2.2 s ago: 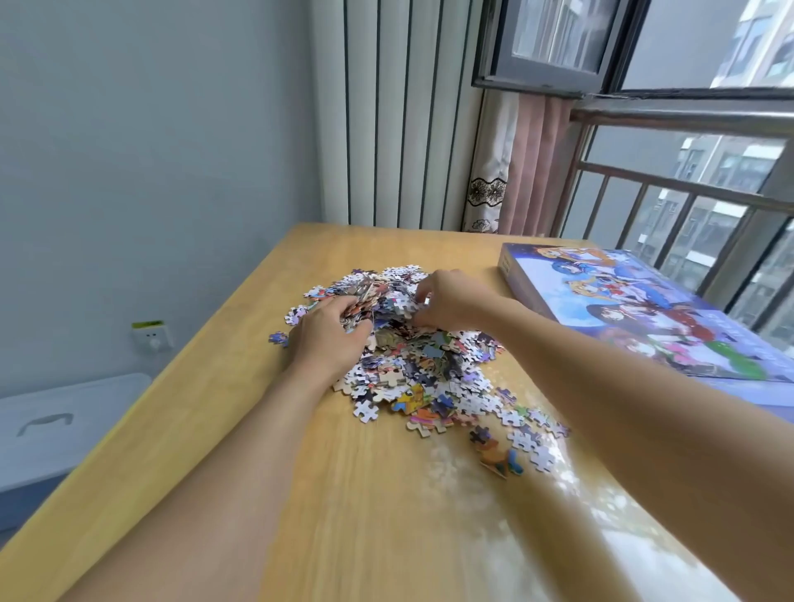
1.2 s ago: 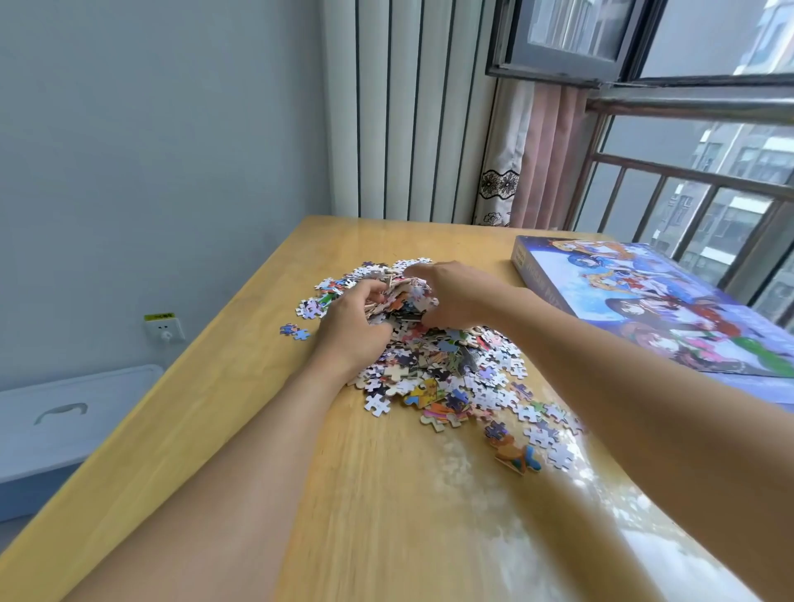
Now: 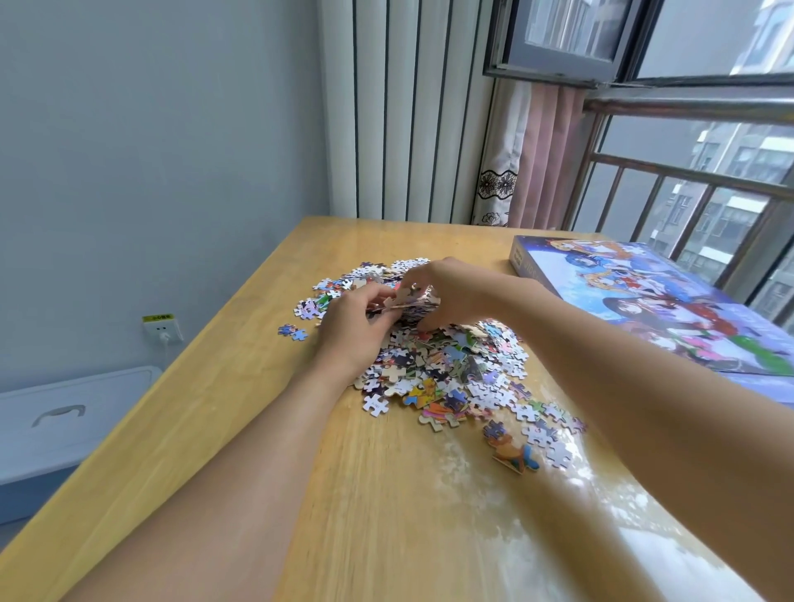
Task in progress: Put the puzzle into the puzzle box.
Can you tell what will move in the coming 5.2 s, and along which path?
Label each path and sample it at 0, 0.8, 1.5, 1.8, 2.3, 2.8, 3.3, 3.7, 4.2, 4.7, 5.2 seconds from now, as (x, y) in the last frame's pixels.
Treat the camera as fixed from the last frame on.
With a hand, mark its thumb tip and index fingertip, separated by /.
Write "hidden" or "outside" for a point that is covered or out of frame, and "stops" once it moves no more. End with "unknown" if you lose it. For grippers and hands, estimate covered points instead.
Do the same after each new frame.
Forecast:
purple illustrated puzzle box: (643, 302) (643, 302) (643, 302) (643, 302) (643, 302) (643, 302) (643, 302) (643, 302) (643, 302) (643, 276) (686, 266)
handful of puzzle pieces: (413, 302) (426, 298) (472, 278) (482, 261) (510, 332) (550, 340) (568, 333) (531, 333) (590, 320) (714, 312) (731, 309)
left hand: (402, 308)/(401, 294) (387, 310)/(390, 279) (388, 313)/(393, 287) (389, 313)/(394, 287) (419, 323)/(433, 296) (451, 345)/(466, 316) (513, 296)/(512, 275) (506, 287)/(492, 295) (511, 352)/(532, 305) (604, 321)/(612, 345) (664, 209)/(652, 223)
right hand: (419, 328)/(400, 288) (421, 312)/(433, 299) (461, 296)/(476, 294) (468, 270)/(480, 270) (496, 328)/(502, 326) (530, 338)/(537, 333) (554, 320)/(553, 318) (521, 315)/(527, 320) (578, 311)/(572, 311) (715, 301)/(699, 295) (724, 297)/(709, 301)

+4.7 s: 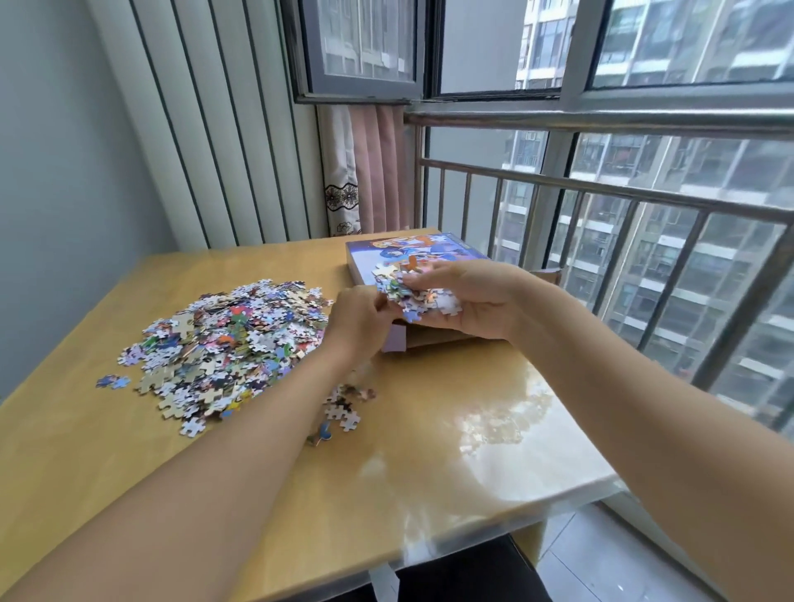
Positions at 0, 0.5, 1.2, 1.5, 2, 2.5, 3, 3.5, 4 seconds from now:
purple illustrated puzzle box: (428, 264) (451, 252) (451, 240) (451, 230) (436, 200) (430, 196) (456, 243) (427, 277) (432, 286)
handful of puzzle pieces: (413, 292) (446, 284) (421, 264) (426, 257) (409, 228) hidden hidden hidden hidden
left hand: (376, 309)/(377, 328) (385, 221)/(388, 231) (390, 206)/(394, 217) (379, 195)/(383, 205) (342, 165)/(348, 178) (339, 148)/(358, 164) (373, 223)/(387, 248) (401, 311)/(383, 344) (219, 335)/(192, 320)
right hand: (402, 286)/(398, 282) (434, 277)/(431, 282) (475, 208)/(447, 226) (460, 265)/(456, 257) (438, 239)/(433, 231) (443, 194)/(440, 203) (473, 271)/(440, 273) (417, 327)/(405, 339) (261, 335)/(337, 307)

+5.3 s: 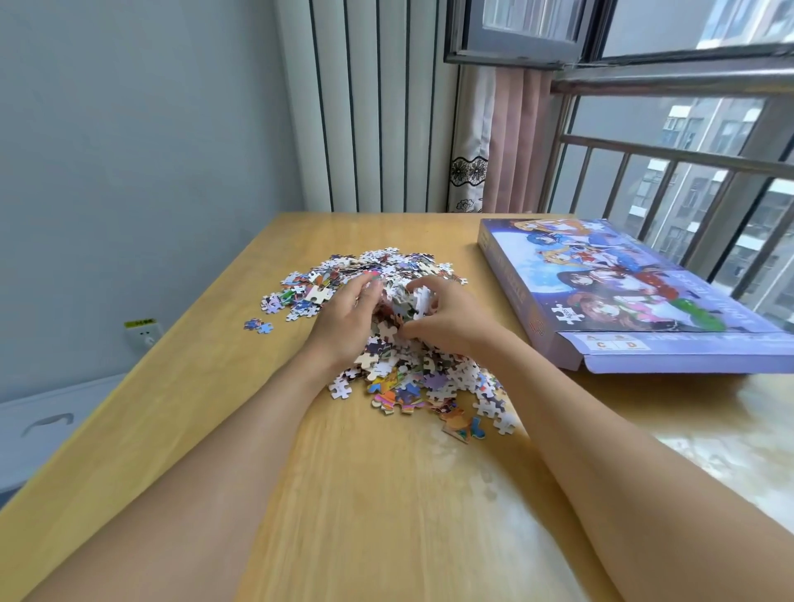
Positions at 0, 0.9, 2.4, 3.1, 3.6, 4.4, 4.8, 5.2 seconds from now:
purple illustrated puzzle box: (595, 281) (595, 281) (595, 281) (595, 281) (595, 281) (595, 281) (601, 264) (642, 243)
handful of puzzle pieces: (403, 304) (423, 295) (442, 304) (438, 311) (512, 309) (605, 294) (649, 278) (676, 291)
left hand: (377, 279)/(375, 268) (400, 286)/(393, 261) (447, 325)/(428, 277) (443, 321)/(435, 285) (453, 324)/(460, 292) (557, 341)/(548, 277) (596, 297)/(590, 303) (596, 202)/(588, 212)
right hand: (393, 333)/(408, 283) (433, 275)/(432, 280) (430, 301)/(432, 307) (436, 299)/(429, 301) (500, 304)/(496, 301) (595, 284)/(581, 284) (648, 265)/(616, 268) (666, 279)/(647, 277)

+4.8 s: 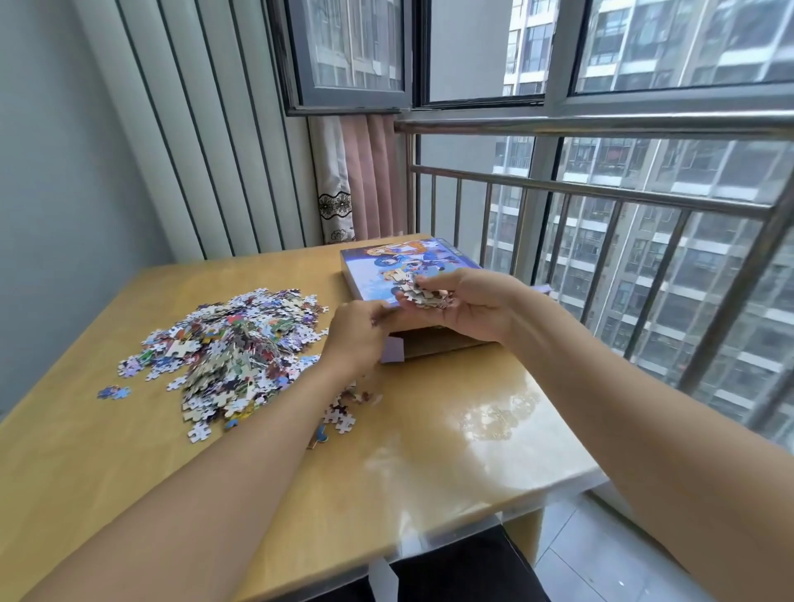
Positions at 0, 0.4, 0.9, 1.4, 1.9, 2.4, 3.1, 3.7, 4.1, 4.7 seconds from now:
purple illustrated puzzle box: (424, 279) (445, 260) (445, 249) (442, 243) (447, 229) (433, 213) (416, 205) (436, 288) stops
handful of puzzle pieces: (421, 293) (441, 299) (432, 272) (419, 267) (422, 258) (411, 243) hidden hidden hidden hidden
left hand: (402, 311)/(401, 315) (383, 241)/(383, 248) (381, 228)/(382, 234) (376, 217)/(378, 222) (375, 207)/(378, 209) (349, 180)/(353, 185) (342, 159)/(348, 167) (386, 286)/(389, 298) (347, 325)/(353, 317) (197, 355)/(191, 339)
right hand: (413, 285)/(404, 289) (431, 292)/(426, 291) (425, 264)/(421, 267) (458, 280)/(444, 264) (462, 257)/(469, 256) (444, 266)/(435, 218) (452, 212)/(451, 213) (435, 340)/(438, 336) (346, 417)/(365, 384) (244, 375)/(271, 300)

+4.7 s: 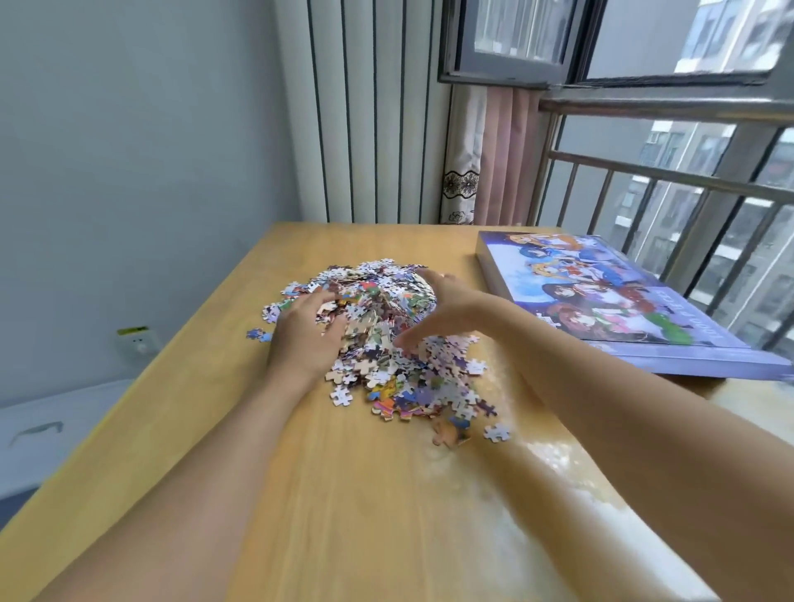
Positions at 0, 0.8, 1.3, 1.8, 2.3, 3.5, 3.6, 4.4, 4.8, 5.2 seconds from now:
purple illustrated puzzle box: (586, 289) (586, 289) (586, 289) (586, 289) (586, 289) (586, 289) (586, 289) (595, 271) (604, 258) (614, 248)
handful of puzzle pieces: (378, 317) (379, 317) (388, 314) (407, 307) (406, 309) (482, 311) (508, 308) (614, 316) (627, 291) (608, 276)
left hand: (341, 315)/(336, 298) (377, 326)/(368, 296) (363, 321)/(360, 293) (361, 302)/(356, 291) (364, 305)/(358, 292) (395, 314)/(389, 302) (441, 330)/(441, 300) (572, 265)/(559, 257) (581, 233)/(568, 222) (593, 223)/(579, 214)
right hand: (391, 346)/(417, 271) (383, 344)/(386, 301) (385, 335)/(401, 322) (402, 287)/(406, 297) (405, 301)/(410, 297) (471, 300)/(476, 298) (501, 293)/(501, 291) (610, 298)/(594, 295) (621, 281)/(620, 284) (610, 272)/(604, 266)

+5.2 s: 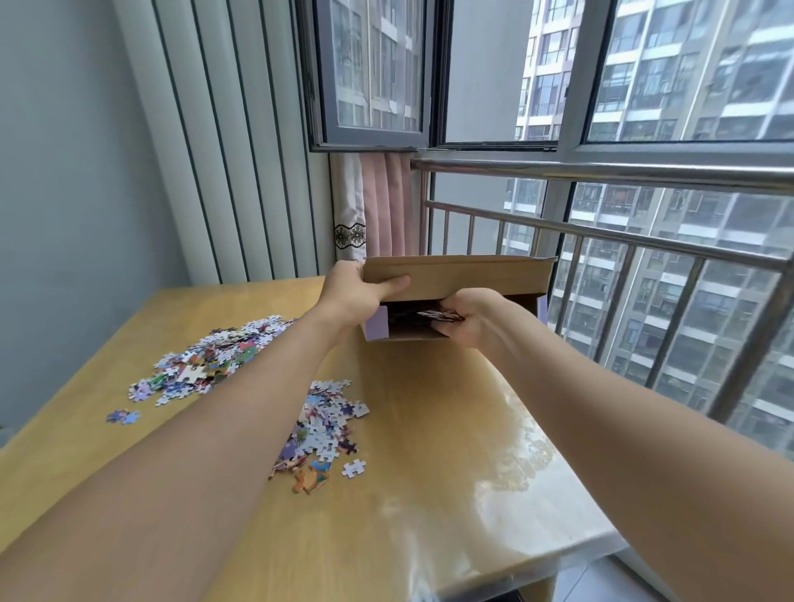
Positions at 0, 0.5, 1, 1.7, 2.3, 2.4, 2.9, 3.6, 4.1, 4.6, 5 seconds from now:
purple illustrated puzzle box: (453, 289) (450, 275) (432, 244) (446, 307) (434, 331) stops
handful of puzzle pieces: (439, 315) (425, 309) hidden hidden hidden hidden hidden hidden hidden hidden hidden
handful of puzzle pieces: hidden hidden hidden hidden hidden (299, 425) (272, 424) (282, 422) (290, 413) (305, 400) (298, 370)
left hand: (410, 278)/(403, 271) (397, 264)/(389, 257) (358, 200)/(363, 207) (373, 289)/(379, 301) (350, 358)/(356, 355) (296, 359)/(299, 354) (233, 380)/(235, 374) (233, 373)/(244, 365) (231, 371)/(242, 364) stops
right hand: (437, 313)/(438, 307) (445, 307)/(451, 301) (450, 262)/(456, 276) (437, 347)/(433, 353) (355, 405)/(347, 383) (320, 463)/(342, 403) (258, 483)/(279, 382) (274, 462)/(277, 394) (297, 420)/(282, 393) (316, 411)/(303, 384) (293, 378)/(295, 370)

